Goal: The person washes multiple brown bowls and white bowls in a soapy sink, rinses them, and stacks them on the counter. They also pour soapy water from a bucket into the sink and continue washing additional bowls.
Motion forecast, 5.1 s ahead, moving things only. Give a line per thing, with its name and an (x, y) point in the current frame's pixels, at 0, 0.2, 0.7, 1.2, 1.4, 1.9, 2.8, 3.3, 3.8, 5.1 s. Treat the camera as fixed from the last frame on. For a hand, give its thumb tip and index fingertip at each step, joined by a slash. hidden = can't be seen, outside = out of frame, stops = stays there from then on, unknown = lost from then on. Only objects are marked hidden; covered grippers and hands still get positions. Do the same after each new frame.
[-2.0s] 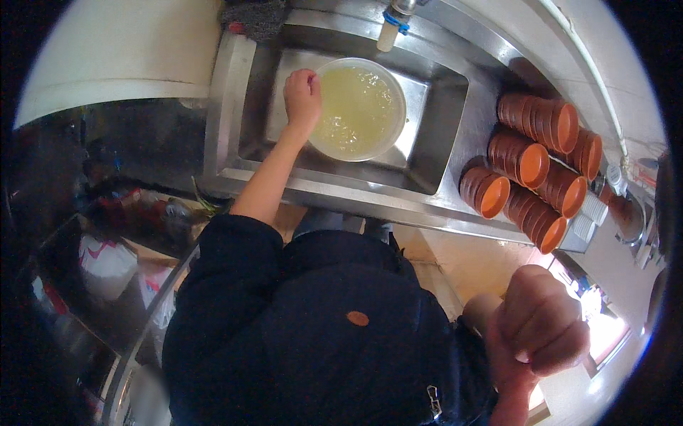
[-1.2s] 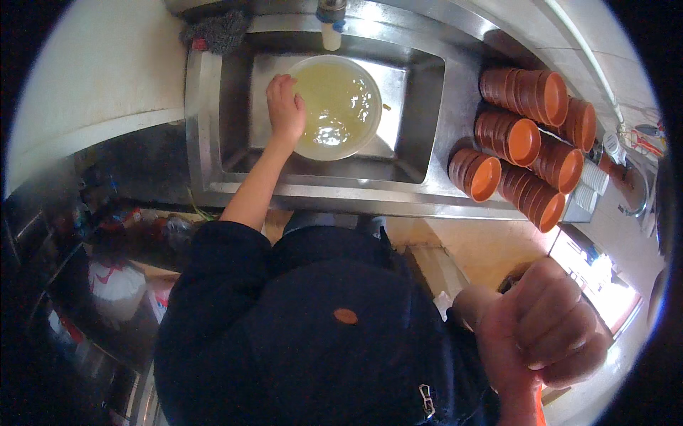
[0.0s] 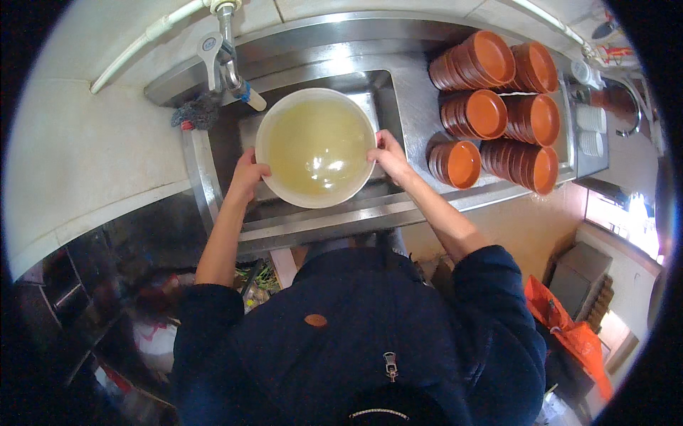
white plastic bucket with red label: (316, 148) (339, 152) (504, 262) (564, 308) (568, 292) (576, 218) (587, 180) (580, 166) (589, 192) (305, 135)
left hand: (268, 171)/(268, 151) (279, 175)/(281, 149) (454, 292)/(450, 199) (568, 297)/(565, 274) (571, 267)/(564, 262) (562, 185)/(556, 188) (551, 164)/(550, 167) (547, 163)/(549, 165) (551, 177)/(552, 180) (275, 159)/(270, 154)
right hand: (366, 153)/(371, 143) (402, 163)/(405, 150) (536, 293)/(541, 244) (566, 331)/(571, 309) (572, 314)/(574, 301) (602, 224)/(595, 224) (621, 153)/(611, 151) (613, 147)/(602, 127) (631, 198)/(623, 178) (243, 109)/(268, 43)

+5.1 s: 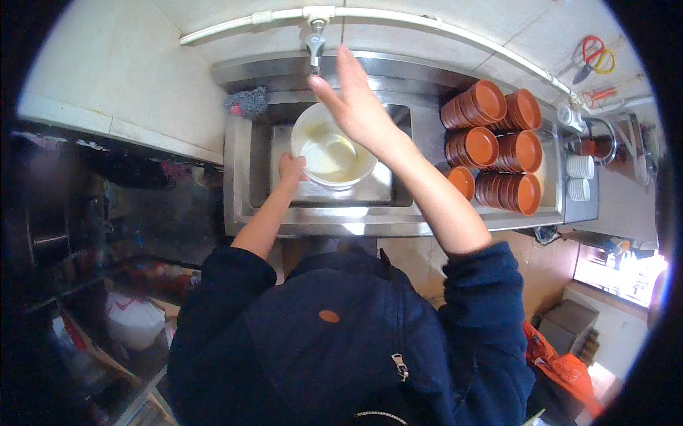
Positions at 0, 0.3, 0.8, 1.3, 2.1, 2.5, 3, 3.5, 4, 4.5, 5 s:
white plastic bucket with red label: (332, 147) (330, 147) (353, 149) (338, 161) (352, 146) (347, 145) (339, 153) (337, 149) (340, 156) (323, 142) (330, 153)
left hand: (303, 161)/(299, 157) (306, 167)/(303, 164) (322, 169)/(316, 163) (311, 167)/(306, 164) (371, 198)/(368, 182) (366, 184)/(358, 171) (306, 175)/(305, 175) (308, 171)/(309, 173) (303, 164)/(300, 161) (290, 166)/(292, 166) (370, 185)/(362, 171)
right hand: (324, 86)/(348, 53) (333, 51)/(338, 21) (356, 55)/(357, 35) (327, 78)/(333, 57) (422, 251)/(426, 231) (434, 253)/(435, 237) (413, 237)/(412, 225) (420, 299)/(418, 298) (430, 268)/(427, 266) (434, 282)/(432, 282) (466, 213)/(463, 208)

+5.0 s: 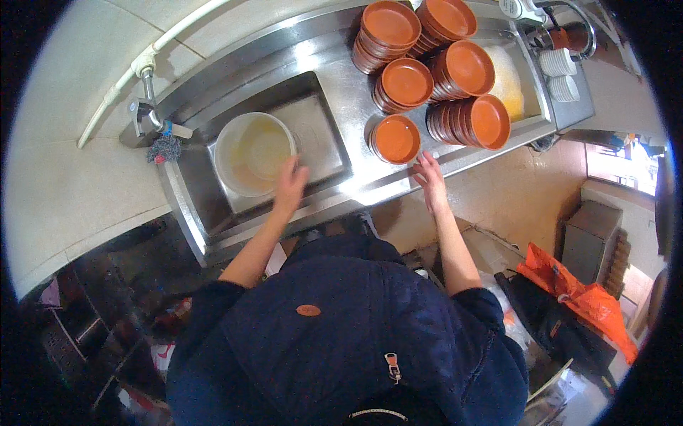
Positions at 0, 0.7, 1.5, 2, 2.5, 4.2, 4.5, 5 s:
short stack of small brown bowls: (394, 140) (291, 157) (266, 154) (269, 151) (269, 151) hidden hidden hidden
medium stack of small brown bowls: (403, 85) (403, 85) (403, 85) (403, 85) (400, 88) (273, 161) stops
left hand: (304, 171)/(293, 159) (274, 162)/(281, 145) (247, 149)/(256, 152) (165, 76)/(161, 62) (359, 86)/(368, 86) (249, 171)/(258, 173) (323, 154)/(324, 153) (449, 107)/(453, 111)
right hand: (424, 162)/(422, 154) (315, 168)/(321, 137) (271, 140)/(274, 152) (337, 168)/(332, 167) (426, 103)/(412, 95) (318, 166)/(311, 157) (464, 164)/(454, 164) (504, 125)/(488, 114)

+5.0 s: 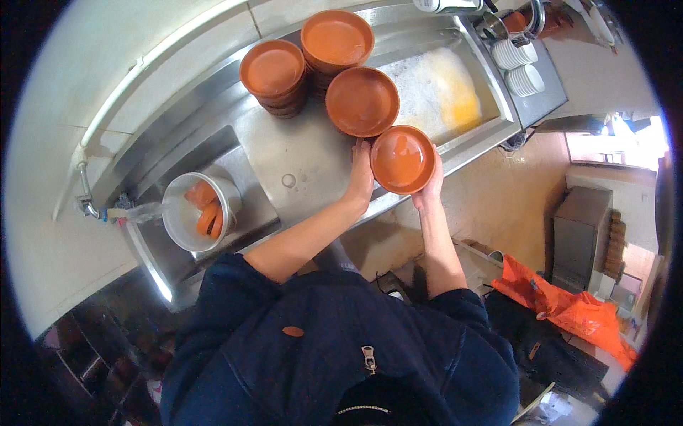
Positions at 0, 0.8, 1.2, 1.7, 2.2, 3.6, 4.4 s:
tall stack of brown bowls: (401, 161) (397, 158) (396, 159) (383, 154) stops
stack of wide brown bowls: (362, 102) (362, 102) (363, 101) (367, 102) (368, 98) (359, 108) (346, 111)
left hand: (362, 141)/(376, 141) (337, 131)/(351, 127) (340, 107)/(337, 99) (359, 119)/(345, 95) (364, 119)/(346, 96) (352, 133)/(332, 102) (341, 140)/(328, 108)
right hand: (436, 147)/(417, 137) (438, 153)/(424, 142) (442, 151)/(424, 140) (404, 79)/(387, 84) (398, 74)/(384, 79) (377, 91)/(371, 69) (399, 71)/(367, 61)

